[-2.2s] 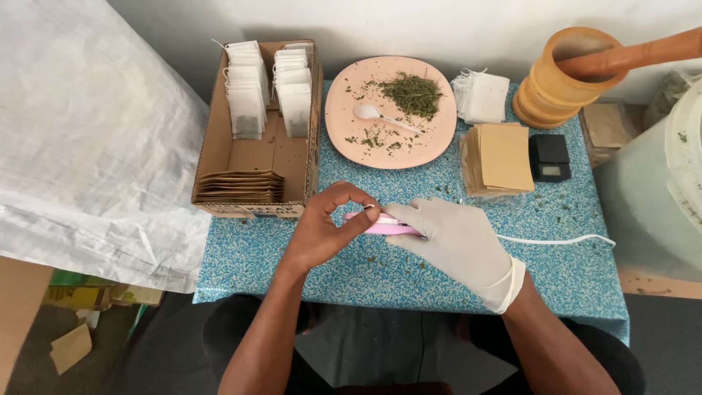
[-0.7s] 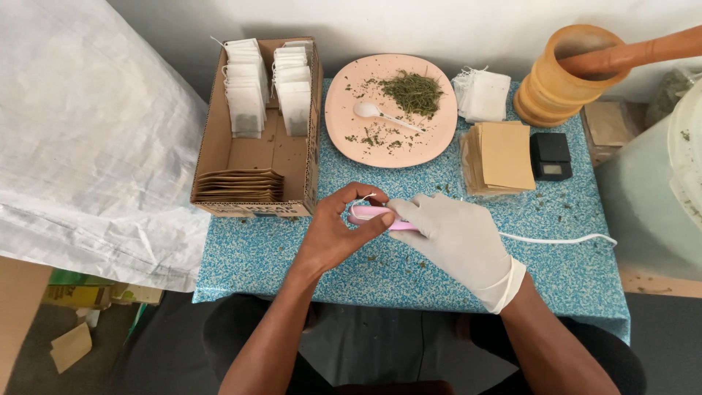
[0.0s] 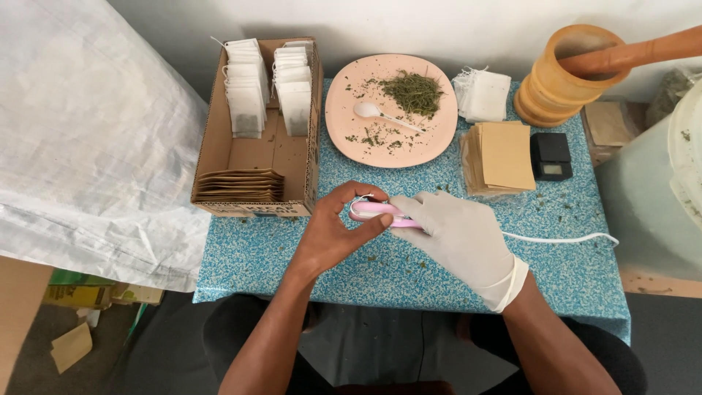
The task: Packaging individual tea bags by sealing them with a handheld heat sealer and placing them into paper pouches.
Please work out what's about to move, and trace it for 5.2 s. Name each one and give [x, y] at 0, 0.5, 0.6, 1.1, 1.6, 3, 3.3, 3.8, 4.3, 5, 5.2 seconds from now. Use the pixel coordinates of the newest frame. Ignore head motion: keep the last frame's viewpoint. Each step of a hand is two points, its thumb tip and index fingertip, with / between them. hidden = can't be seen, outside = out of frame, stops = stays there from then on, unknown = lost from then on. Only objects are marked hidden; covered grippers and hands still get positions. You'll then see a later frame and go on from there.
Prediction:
pink handheld heat sealer: [393, 216] [393, 213] [394, 213] [393, 212] [393, 219] [412, 218] [426, 206] [420, 208] [421, 208] [441, 211] [437, 217]
white tea bag: [380, 215] [383, 213] [383, 213] [385, 212] [375, 213] [392, 219] [398, 210] [394, 220] [391, 218] [373, 185] [375, 186]
left hand: [392, 220]/[386, 198] [389, 215]/[386, 196] [388, 214]/[386, 195] [383, 212]/[385, 193] [399, 228]/[390, 197] [360, 187]/[375, 181] [396, 219]/[398, 196] [400, 219]/[405, 214] [396, 214]/[401, 210] [377, 189]/[383, 183] [379, 190]/[385, 184]
right hand: [397, 228]/[388, 205] [401, 226]/[390, 202] [400, 224]/[389, 202] [401, 226]/[389, 201] [399, 232]/[391, 215] [414, 226]/[407, 201] [425, 220]/[422, 194] [417, 222]/[415, 197] [414, 223]/[416, 191] [434, 229]/[440, 197] [433, 233]/[441, 201]

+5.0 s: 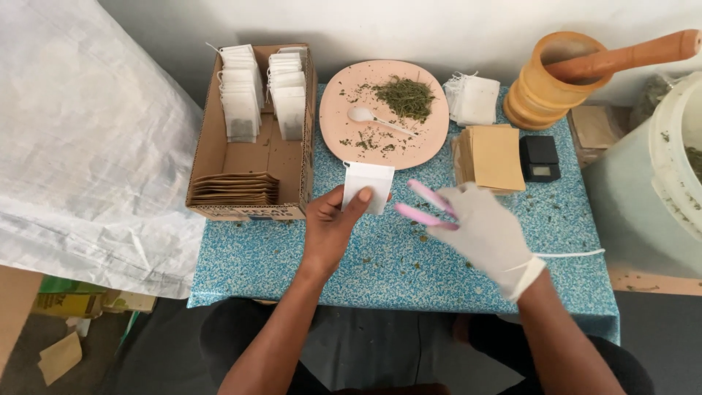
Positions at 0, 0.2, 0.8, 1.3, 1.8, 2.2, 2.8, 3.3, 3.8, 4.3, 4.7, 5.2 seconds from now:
white tea bag: [367, 187] [370, 187] [375, 191] [370, 187] [371, 188] [375, 187] [377, 198] [389, 214] [393, 223] [390, 221] [395, 215] [451, 174]
brown paper pouch: [496, 157] [496, 157] [496, 157] [496, 157] [502, 163] [503, 135] [404, 210] [383, 226] [392, 228] [389, 219] [386, 219] [386, 210]
left hand: [372, 190]/[378, 185] [374, 191]/[380, 186] [375, 195]/[381, 191] [370, 193]/[375, 189] [370, 195]/[376, 189] [374, 196]/[379, 184] [377, 211]/[383, 199] [385, 221]/[394, 209] [394, 233]/[404, 225] [388, 227]/[397, 220] [389, 226]/[398, 211] [363, 208]/[391, 199]
right hand: [428, 230]/[434, 199] [427, 234]/[434, 203] [420, 229]/[434, 197] [496, 202]/[498, 165] [512, 188]/[509, 179] [545, 131]/[538, 148] [451, 193]/[422, 192] [438, 198]/[405, 203] [394, 229]/[383, 174] [406, 219]/[393, 202] [395, 215]/[408, 225] [454, 175]/[442, 182]

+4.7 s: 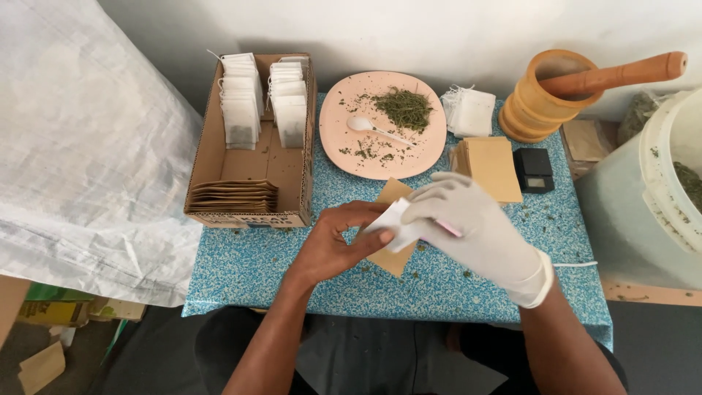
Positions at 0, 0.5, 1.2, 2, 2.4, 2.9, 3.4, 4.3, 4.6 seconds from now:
white tea bag: [397, 225] [452, 185] [415, 238] [403, 255] [410, 241] [413, 251] hidden hidden hidden
brown paper pouch: [395, 230] [390, 222] [380, 219] [378, 225] [385, 228] [384, 235] [393, 239] [403, 249] [403, 258]
left hand: [391, 235]/[399, 221] [364, 217]/[393, 209] [358, 216]/[381, 185] [372, 211]/[363, 226] [375, 221]/[367, 233] [405, 273]/[392, 190] [395, 267]/[408, 202] [414, 280]/[417, 218] [416, 284]/[424, 227]
right hand: [397, 225]/[410, 234] [455, 185]/[443, 192] [404, 225]/[399, 221] [384, 218]/[393, 239] [395, 220]/[402, 238] [392, 237]/[395, 244] [406, 235]/[405, 242] [418, 249]/[422, 249] [414, 250]/[412, 248]

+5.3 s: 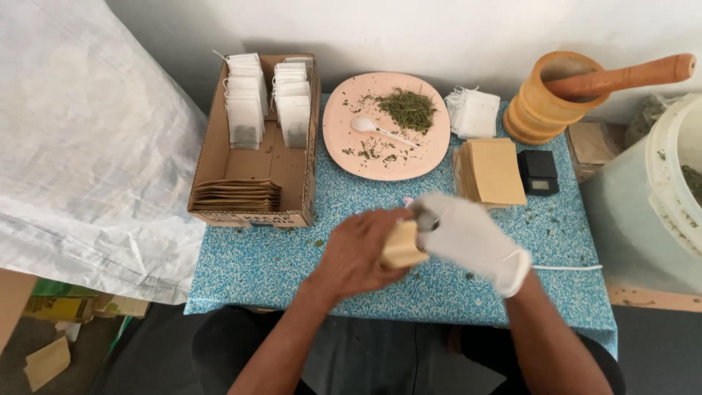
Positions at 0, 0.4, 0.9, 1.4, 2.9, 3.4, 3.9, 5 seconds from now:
white tea bag: [427, 222] [452, 202] [430, 202] [414, 195] [392, 217] hidden hidden hidden
brown paper pouch: [401, 245] [396, 232] [399, 234] [389, 223] [380, 220] stops
left hand: [411, 266]/[413, 215] [414, 256]/[397, 202] [423, 264]/[397, 201] [416, 253]/[381, 186] [401, 226]/[376, 197] [398, 225]/[378, 201] [394, 225]/[375, 201] [392, 225]/[373, 205]
right hand: [423, 237]/[404, 217] [459, 203]/[456, 191] [432, 207]/[427, 198] [406, 214]/[401, 195] [400, 224]/[383, 214] [379, 236]/[364, 223] [376, 233]/[364, 223] [379, 240]/[366, 229]

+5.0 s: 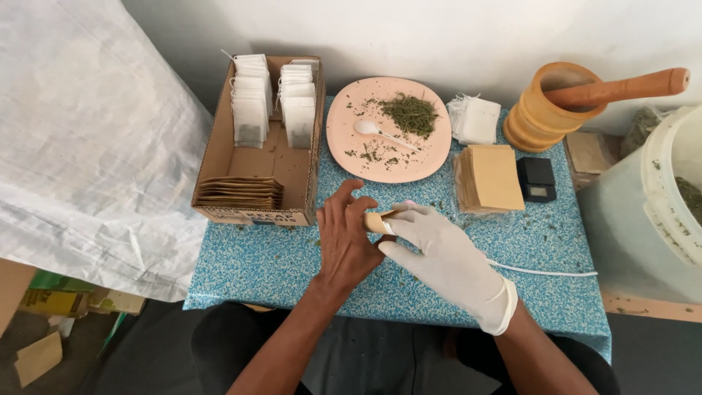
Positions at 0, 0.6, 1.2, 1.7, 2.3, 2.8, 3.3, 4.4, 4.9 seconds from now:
brown paper pouch: [378, 223] [386, 229] [401, 203] [399, 220] [389, 220] [392, 212] [395, 217] [372, 183] [404, 206]
left hand: [392, 226]/[375, 206] [402, 229]/[382, 214] [410, 236]/[346, 166] [382, 221]/[389, 221] [384, 221]/[395, 215] [359, 216]/[349, 251] [372, 225]/[371, 246] [348, 202]/[378, 215] [397, 219]/[392, 216]
right hand: [379, 241]/[367, 230] [377, 243]/[371, 225] [399, 229]/[390, 206] [420, 244]/[402, 231] [412, 251]/[393, 227] [408, 243]/[388, 221] [405, 246]/[389, 224] [379, 229]/[384, 215] [396, 223]/[397, 221]

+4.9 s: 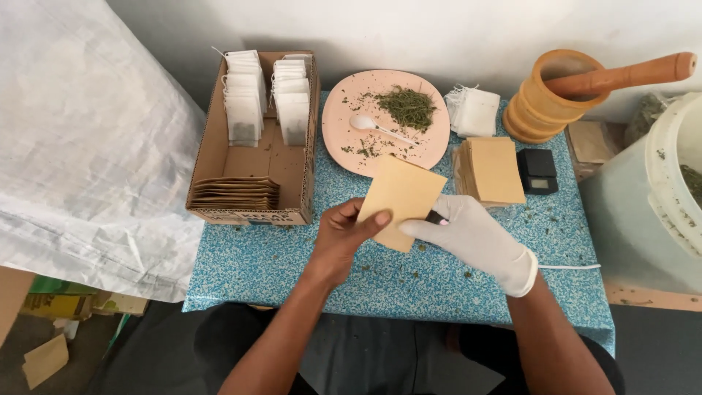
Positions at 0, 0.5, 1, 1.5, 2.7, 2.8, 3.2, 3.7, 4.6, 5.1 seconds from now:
brown paper pouch: [400, 202] [397, 220] [393, 228] [395, 236] [390, 256] [387, 250] [386, 225] [384, 229] [386, 244] [387, 250]
left hand: [393, 215]/[388, 212] [401, 221]/[400, 219] [394, 216]/[395, 216] [391, 218]/[385, 228] [375, 224]/[380, 215] [369, 218]/[374, 211] [369, 213]/[364, 188] [373, 219]/[373, 223] [373, 215]/[370, 227] [368, 216]/[378, 210]
right hand: [392, 220]/[393, 217] [389, 228]/[394, 234] [396, 222]/[391, 220] [398, 226]/[404, 235] [399, 215]/[394, 219] [394, 226]/[389, 222] [378, 234]/[376, 229] [378, 224]/[383, 243] [383, 215]/[409, 248] [392, 217]/[393, 229]

